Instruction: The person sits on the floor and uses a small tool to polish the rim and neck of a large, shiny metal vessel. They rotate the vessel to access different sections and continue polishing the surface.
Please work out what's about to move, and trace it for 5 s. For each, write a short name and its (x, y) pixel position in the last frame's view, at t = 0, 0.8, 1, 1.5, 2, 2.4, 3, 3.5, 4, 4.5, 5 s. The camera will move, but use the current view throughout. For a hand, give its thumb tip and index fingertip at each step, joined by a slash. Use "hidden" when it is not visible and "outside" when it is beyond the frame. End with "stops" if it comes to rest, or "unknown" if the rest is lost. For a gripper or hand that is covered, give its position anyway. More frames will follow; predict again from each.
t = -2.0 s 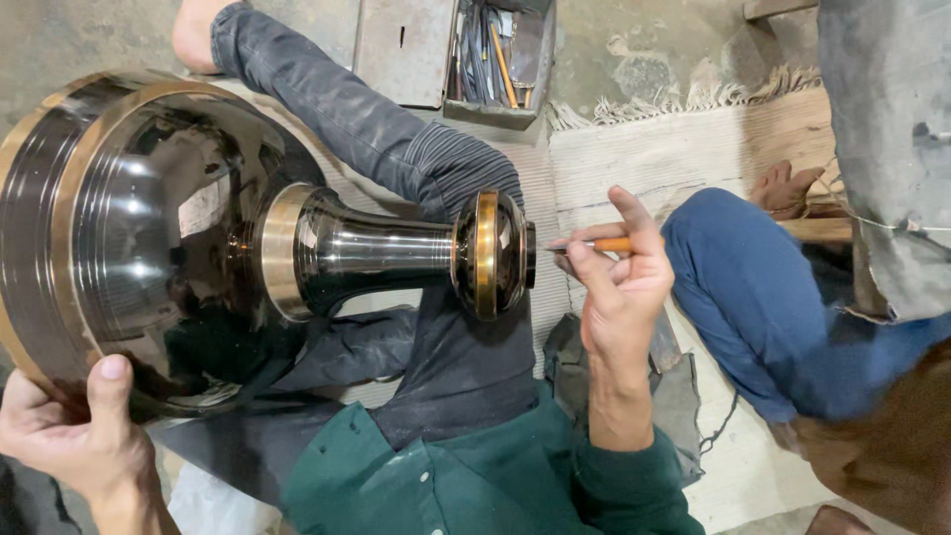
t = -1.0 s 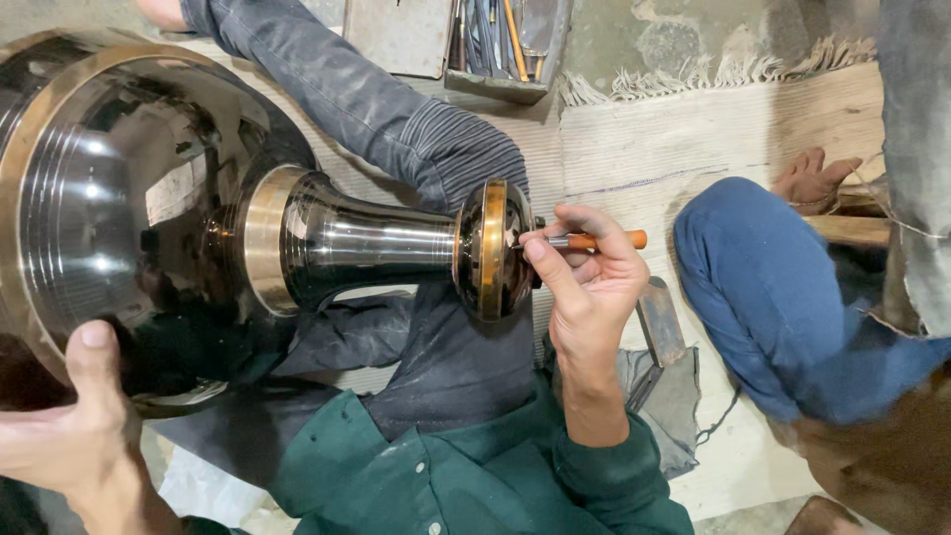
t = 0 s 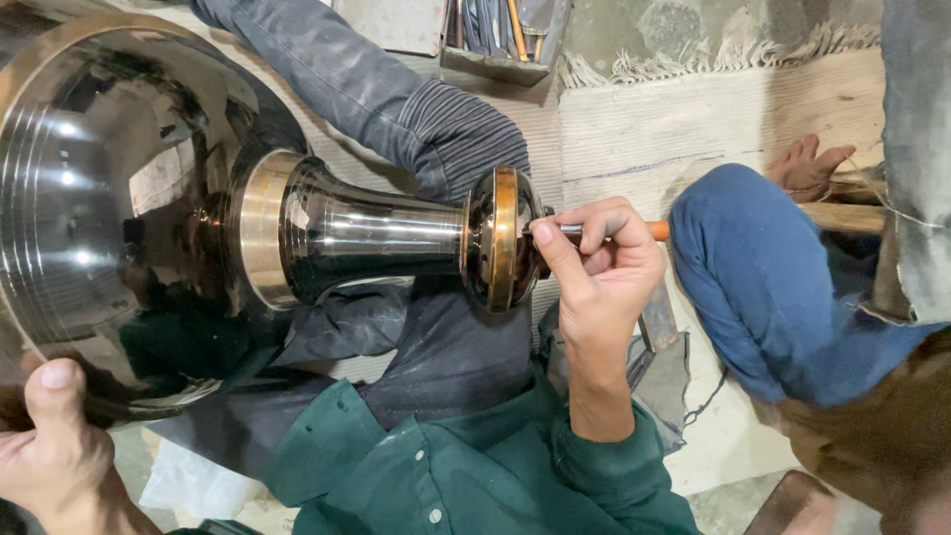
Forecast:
small orange-handled metal tool: (597, 230) (594, 224) (592, 226) (591, 221) (594, 223) (592, 219) (590, 211) stops
left hand: (69, 362)/(61, 325) (92, 384)/(75, 376) (79, 368)/(58, 344) (66, 349)/(71, 335) (112, 386)/(23, 347) (74, 365)/(61, 328) (111, 390)/(29, 337) (79, 370)/(67, 332) (92, 351)/(62, 296) (87, 376)/(58, 323) (57, 353)/(74, 287)
right hand: (544, 229)/(584, 250) (539, 220)/(584, 255) (537, 221)/(585, 255) (534, 219)/(588, 253) (540, 218)/(591, 253) (539, 220)/(591, 252) (537, 212)/(590, 241) stops

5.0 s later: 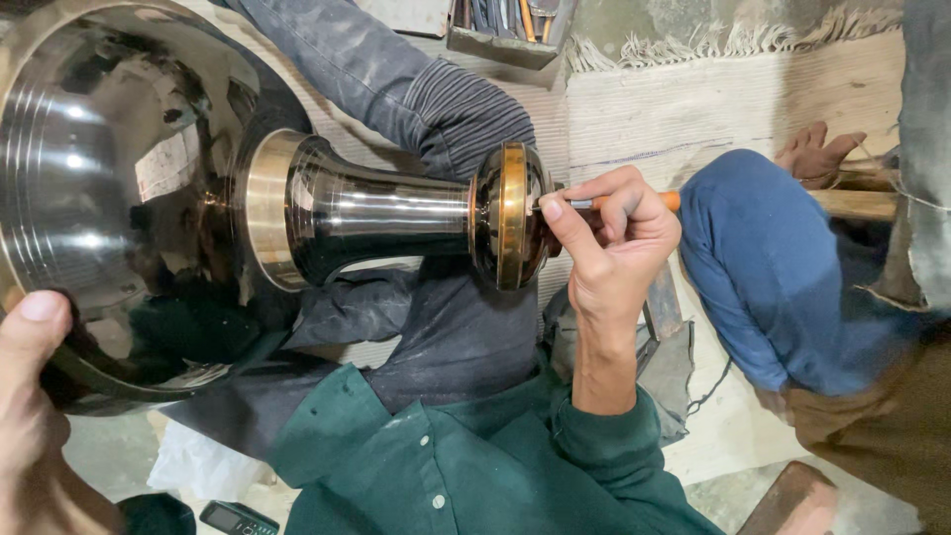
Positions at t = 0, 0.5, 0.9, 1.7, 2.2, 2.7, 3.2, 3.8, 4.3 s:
large shiny metal vessel with brass bands: (210, 201) (214, 191) (218, 191) (225, 183) (219, 185) (218, 179) (221, 176) (216, 174) (209, 178)
left hand: (67, 306)/(85, 243) (112, 338)/(43, 287) (87, 314)/(82, 269) (126, 327)/(46, 272) (88, 286)/(110, 239) (129, 325)/(63, 276) (107, 302)/(71, 260) (104, 301)/(78, 246) (98, 310)/(58, 262)

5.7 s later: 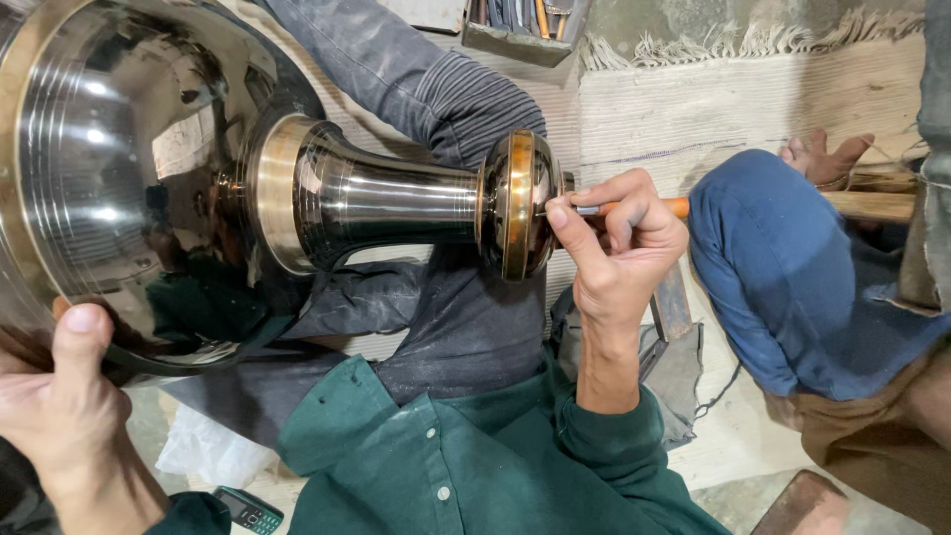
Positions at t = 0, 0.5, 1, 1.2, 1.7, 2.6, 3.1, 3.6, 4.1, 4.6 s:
large shiny metal vessel with brass bands: (220, 186) (217, 184) (217, 183) (218, 183) (220, 180) (223, 179) (223, 176) (229, 184) (238, 186) (244, 172)
small orange-handled metal tool: (614, 210) (616, 210) (615, 214) (618, 213) (622, 213) (622, 212) (624, 214) (623, 217) (630, 225) (640, 228)
left hand: (102, 301)/(69, 254) (91, 299)/(80, 257) (114, 319)/(47, 265) (96, 300)/(72, 250) (102, 300)/(79, 244) (77, 260)/(117, 223) (106, 321)/(46, 276) (89, 293)/(75, 246) (82, 262)/(89, 211) (120, 314)/(84, 284)
right hand: (555, 209)/(613, 255) (558, 208)/(616, 254) (559, 210)/(615, 256) (560, 212)/(618, 258) (563, 210)/(619, 254) (564, 212)/(622, 256) (567, 209)/(618, 261) (567, 215)/(624, 260) (573, 221)/(628, 264) (584, 219)/(636, 267)

